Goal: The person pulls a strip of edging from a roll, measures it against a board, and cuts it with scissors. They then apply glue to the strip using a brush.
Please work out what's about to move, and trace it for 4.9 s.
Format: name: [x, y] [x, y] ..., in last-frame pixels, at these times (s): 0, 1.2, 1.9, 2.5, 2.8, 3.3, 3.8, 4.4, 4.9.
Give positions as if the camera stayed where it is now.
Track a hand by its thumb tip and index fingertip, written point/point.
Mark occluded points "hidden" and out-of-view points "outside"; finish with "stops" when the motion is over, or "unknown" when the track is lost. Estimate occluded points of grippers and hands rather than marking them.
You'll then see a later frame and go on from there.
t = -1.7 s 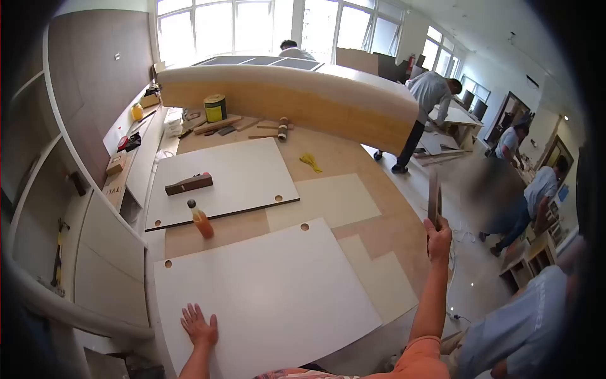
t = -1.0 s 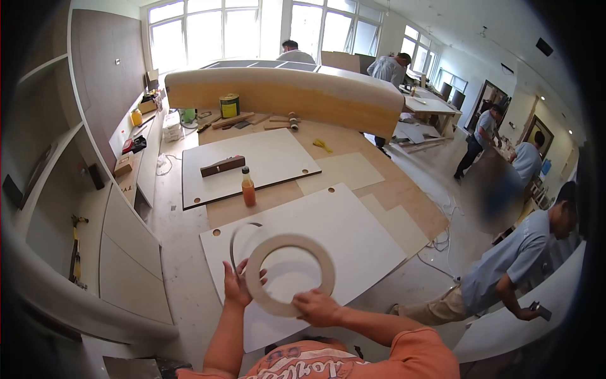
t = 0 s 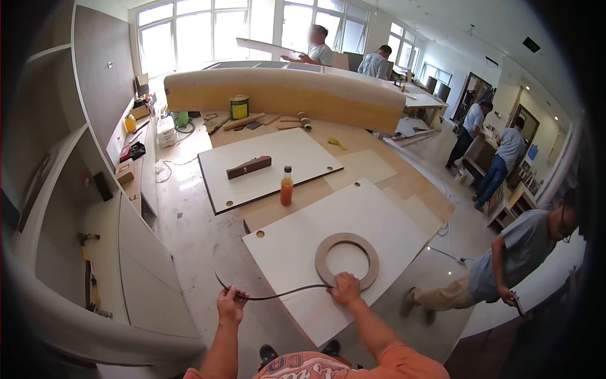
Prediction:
roll of brown edge banding: [347, 262] [348, 249] [348, 243] stops
brown edging strip: [270, 297] [245, 246] [234, 238] [232, 251] [233, 251] [250, 252] [239, 228] [270, 222] [254, 232]
left hand: [231, 288]/[232, 288] [183, 230]/[181, 230] [200, 211]/[201, 216] [232, 218]/[229, 222] [234, 219]/[232, 223] [228, 222]/[228, 228] [221, 218]/[220, 225] [220, 156]/[221, 159] [237, 131]/[240, 127]
right hand: [329, 290]/[336, 279] [318, 266]/[332, 257] [266, 258]/[271, 255] [275, 286]/[272, 287] [270, 291]/[267, 292] [308, 281]/[305, 279] [271, 226]/[277, 225] [297, 238]/[300, 234] [267, 235]/[269, 235]

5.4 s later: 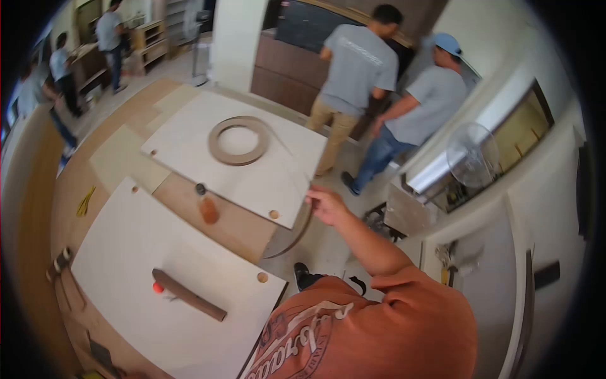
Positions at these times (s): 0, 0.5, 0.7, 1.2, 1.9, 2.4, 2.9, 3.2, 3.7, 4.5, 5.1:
black and red scissors: [133, 343] [171, 287] [195, 256] [246, 193] [239, 194] stops
brown edging strip: [295, 238] [323, 216] [333, 209] [340, 191] [322, 165] [326, 143] [317, 136] [307, 153] [311, 166] [309, 172] [295, 179]

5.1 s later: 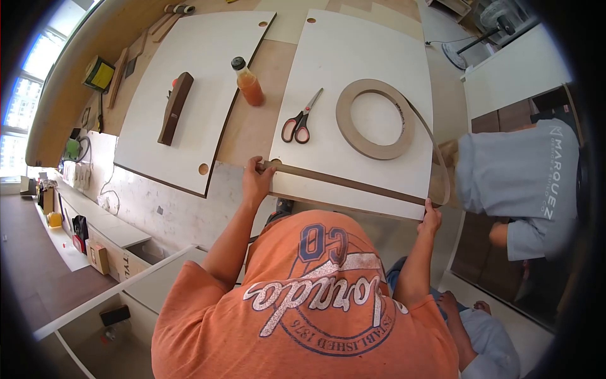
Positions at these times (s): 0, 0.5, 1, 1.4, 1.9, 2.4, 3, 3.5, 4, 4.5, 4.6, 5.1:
brown edging strip: [347, 183] [357, 185] [355, 185] [348, 182] [349, 182] [349, 182] [349, 182] [354, 184] [358, 187] [366, 193] [366, 194] [372, 193]
left hand: [273, 169]/[262, 159] [274, 167]/[266, 161] [272, 166]/[264, 162] [272, 167]/[261, 160] [272, 168]/[265, 162] [273, 168]/[263, 161] [273, 168]/[260, 160] [273, 167]/[261, 161] [273, 167]/[260, 156] [423, 200]/[423, 191] [431, 199]/[429, 189] [430, 201]/[435, 191]
right hand: [428, 199]/[428, 203] [427, 198]/[431, 202] [427, 201]/[429, 202] [429, 200]/[433, 202] [430, 199]/[430, 202] [431, 198]/[430, 199] [430, 198]/[431, 200] [427, 200]/[430, 202] [429, 198]/[435, 202] [428, 198]/[433, 202] [428, 198]/[432, 201] [441, 200]/[450, 199]

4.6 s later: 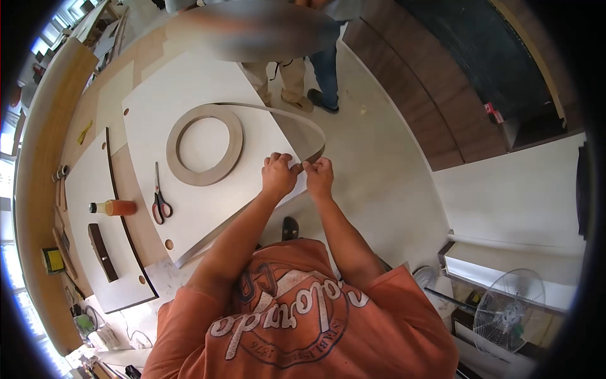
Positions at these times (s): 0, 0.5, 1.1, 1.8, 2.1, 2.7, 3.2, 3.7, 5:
black and red scissors: [159, 198] [159, 198] [159, 198] [159, 198] [159, 198] [159, 198] [159, 198] [159, 198] [219, 190]
brown edging strip: [237, 216] [238, 213] [242, 210] [226, 217] [233, 212] [239, 209] [220, 226] [215, 250] [231, 217]
left hand: [296, 167]/[289, 160] [299, 170]/[299, 155] [242, 221]/[228, 206] [199, 236]/[177, 232] [200, 237]/[179, 230] unknown
right hand: [305, 162]/[314, 160] [309, 158]/[318, 148] [309, 160]/[319, 159] [309, 163]/[318, 164] [311, 165]/[316, 168] [311, 165]/[316, 167] [295, 176]/[299, 176] [274, 198]/[282, 197] [221, 216]/[217, 207]

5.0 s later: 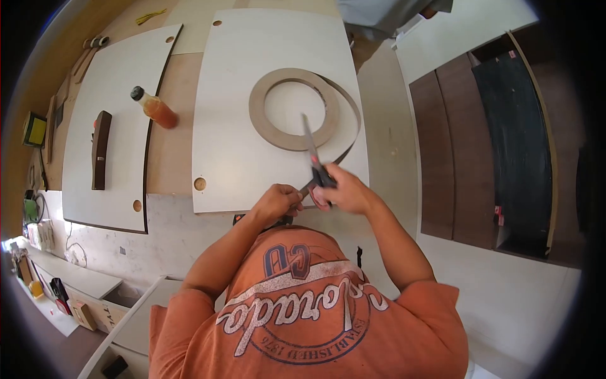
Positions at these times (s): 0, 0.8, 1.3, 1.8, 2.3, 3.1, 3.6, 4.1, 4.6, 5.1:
black and red scissors: [316, 166] [370, 220] [345, 222] [331, 218] [329, 217] [329, 215] [312, 185] [304, 163] stops
brown edging strip: [301, 194] [320, 194] [319, 194] [318, 204] [317, 205] [317, 211] [309, 217] [301, 223] [318, 222] [302, 213]
left hand: [301, 196]/[302, 202] [320, 196]/[320, 201] [318, 198]/[318, 203] [321, 203]/[320, 210] [320, 203]/[319, 212] [318, 206]/[318, 215] [307, 223]/[308, 224] [304, 228]/[301, 231] [291, 242]/[288, 236] [216, 229]/[209, 229]
right hand: [317, 192]/[311, 181] [369, 245]/[357, 222] [348, 240]/[343, 231] [335, 239]/[330, 227] [333, 239]/[328, 226] [331, 238]/[329, 227] [333, 197]/[328, 184] [301, 219]/[301, 216] [351, 204]/[349, 202] [375, 201]/[374, 199]

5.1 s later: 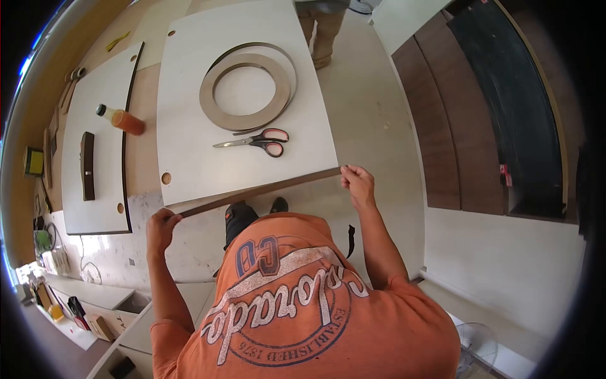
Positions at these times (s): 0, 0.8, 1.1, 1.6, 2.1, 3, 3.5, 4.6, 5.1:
roll of brown edge banding: [245, 91] [245, 91] [245, 91] [245, 91] [245, 91] [246, 89] [254, 88] [227, 93] [230, 90]
brown edging strip: [259, 190] [241, 180] [241, 180] [248, 179] [252, 177] [189, 146] [155, 146] [199, 84] [261, 63]
left hand: [179, 216]/[173, 218] [173, 193]/[164, 198] [174, 194]/[163, 198] [174, 194]/[163, 198] [175, 193]/[163, 199] [169, 196]/[164, 189] [153, 200]/[152, 193] [239, 180]/[231, 154] [240, 159]/[237, 150]
right hand: [343, 168]/[343, 168] [336, 160]/[338, 164] [336, 160]/[337, 164] [335, 161]/[338, 163] [336, 161]/[340, 163] [296, 76]/[296, 82] [297, 80]/[300, 90] [250, 116]/[244, 107] [257, 88]/[256, 92]

